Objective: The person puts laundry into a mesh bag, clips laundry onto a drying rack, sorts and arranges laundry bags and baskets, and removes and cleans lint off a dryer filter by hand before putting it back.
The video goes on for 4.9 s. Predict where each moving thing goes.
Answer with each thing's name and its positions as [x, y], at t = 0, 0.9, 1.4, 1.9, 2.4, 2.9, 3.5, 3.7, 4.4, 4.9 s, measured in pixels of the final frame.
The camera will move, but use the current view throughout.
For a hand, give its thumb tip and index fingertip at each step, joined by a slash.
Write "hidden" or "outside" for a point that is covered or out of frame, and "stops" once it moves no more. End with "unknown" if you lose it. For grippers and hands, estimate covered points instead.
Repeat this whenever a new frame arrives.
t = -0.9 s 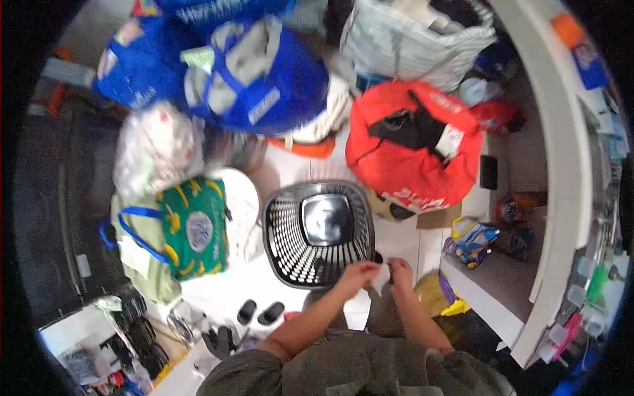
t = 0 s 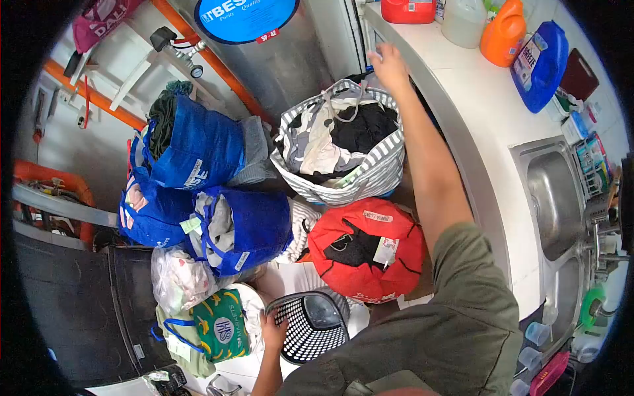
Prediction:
black plastic laundry basket: [309, 325] [309, 316] [315, 308] [315, 308] [315, 308] hidden hidden hidden hidden hidden
left hand: [286, 321]/[275, 312] [306, 381]/[301, 375] outside outside outside outside outside outside [148, 376]/[149, 376] [144, 378]/[145, 377]
right hand: [376, 55]/[382, 51] outside/[365, 395] outside outside outside [207, 384]/[208, 386] [162, 362]/[163, 362] [157, 359]/[158, 358] [125, 352]/[125, 350] [105, 337]/[106, 336]

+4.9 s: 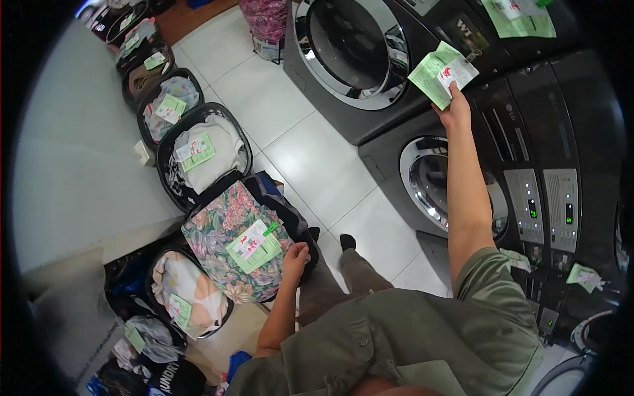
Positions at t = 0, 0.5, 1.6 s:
green paper ticket with white receipt: [443, 74] [445, 79] [463, 88]
left hand: [307, 248]/[307, 245] [302, 239]/[302, 237] [306, 232]/[306, 229]
right hand: [454, 83]/[448, 82] [458, 87]/[450, 86] [443, 167]/[436, 172]

